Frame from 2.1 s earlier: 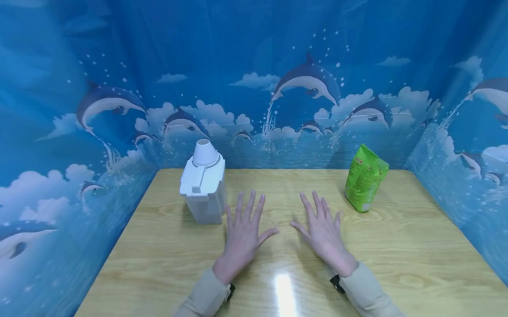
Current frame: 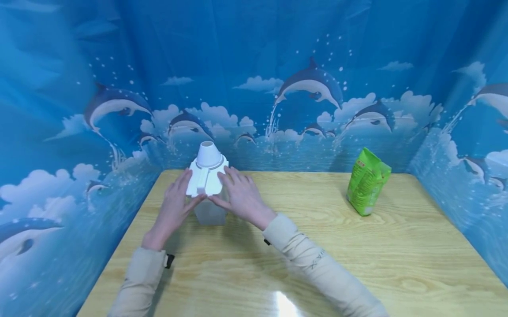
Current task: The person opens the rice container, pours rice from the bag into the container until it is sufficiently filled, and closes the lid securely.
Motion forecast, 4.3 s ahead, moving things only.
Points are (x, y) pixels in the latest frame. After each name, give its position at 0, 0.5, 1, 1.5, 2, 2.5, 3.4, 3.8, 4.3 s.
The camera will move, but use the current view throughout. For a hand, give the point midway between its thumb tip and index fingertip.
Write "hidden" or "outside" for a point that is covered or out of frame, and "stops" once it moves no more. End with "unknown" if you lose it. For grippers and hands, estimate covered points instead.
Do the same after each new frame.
translucent rice container with white lid: (209, 185) (212, 186) (216, 187) (221, 187) (224, 187) (229, 188) (235, 188) (239, 189) (242, 190)
left hand: (198, 182) (201, 183) (206, 184) (212, 184) (214, 185) (219, 185) (227, 186) unknown

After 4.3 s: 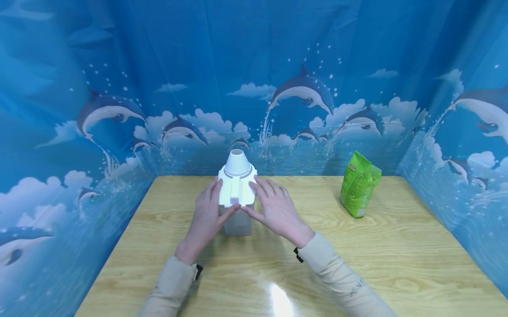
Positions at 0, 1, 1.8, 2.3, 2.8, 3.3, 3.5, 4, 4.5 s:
translucent rice container with white lid: (237, 194) (243, 195) (251, 196) (255, 197) (259, 198) (264, 199) (266, 200) (270, 199) (271, 199)
left hand: (230, 191) (237, 195) (244, 195) (248, 196) (251, 198) (255, 199) (257, 198) (261, 199) (263, 199)
right hand: (247, 196) (254, 198) (262, 199) (266, 200) (270, 201) (276, 202) (277, 202) (282, 203) unknown

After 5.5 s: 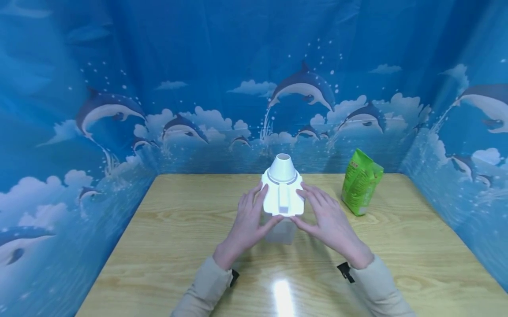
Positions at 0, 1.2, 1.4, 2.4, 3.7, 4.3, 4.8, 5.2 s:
left hand: (274, 201) (276, 206) (275, 206) (258, 183) (264, 190) (264, 192) (264, 190) (259, 187)
right hand: (294, 205) (293, 199) (286, 203) (285, 204) (284, 206) stops

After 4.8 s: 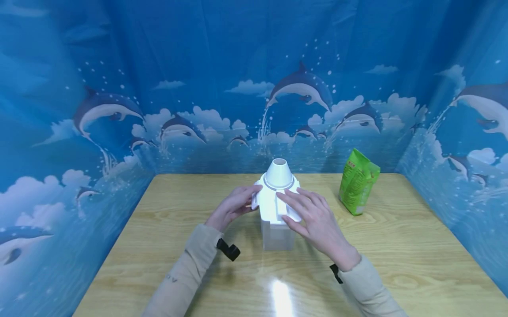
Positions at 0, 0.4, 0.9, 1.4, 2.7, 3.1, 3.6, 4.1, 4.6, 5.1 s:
left hand: (262, 190) (257, 186) (253, 180) (276, 205) (278, 210) stops

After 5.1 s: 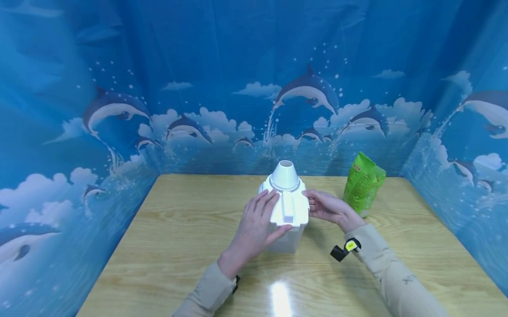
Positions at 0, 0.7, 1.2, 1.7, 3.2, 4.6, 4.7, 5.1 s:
left hand: (284, 211) (284, 212) (284, 212) (284, 211) (272, 203) (258, 203) stops
right hand: (301, 196) (302, 195) (306, 187) (303, 199) (312, 191) (307, 195) (307, 195) (297, 195)

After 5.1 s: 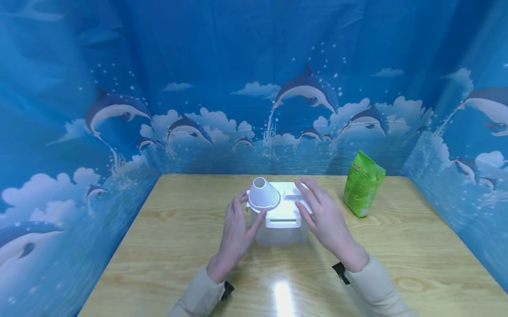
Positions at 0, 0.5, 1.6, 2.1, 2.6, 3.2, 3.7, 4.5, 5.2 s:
left hand: (256, 204) (252, 200) (248, 196) (249, 196) (248, 192) (254, 186) (264, 197) stops
right hand: (295, 194) (281, 199) (281, 199) (282, 199) (281, 199) (282, 199) (283, 198) (286, 196) (315, 191)

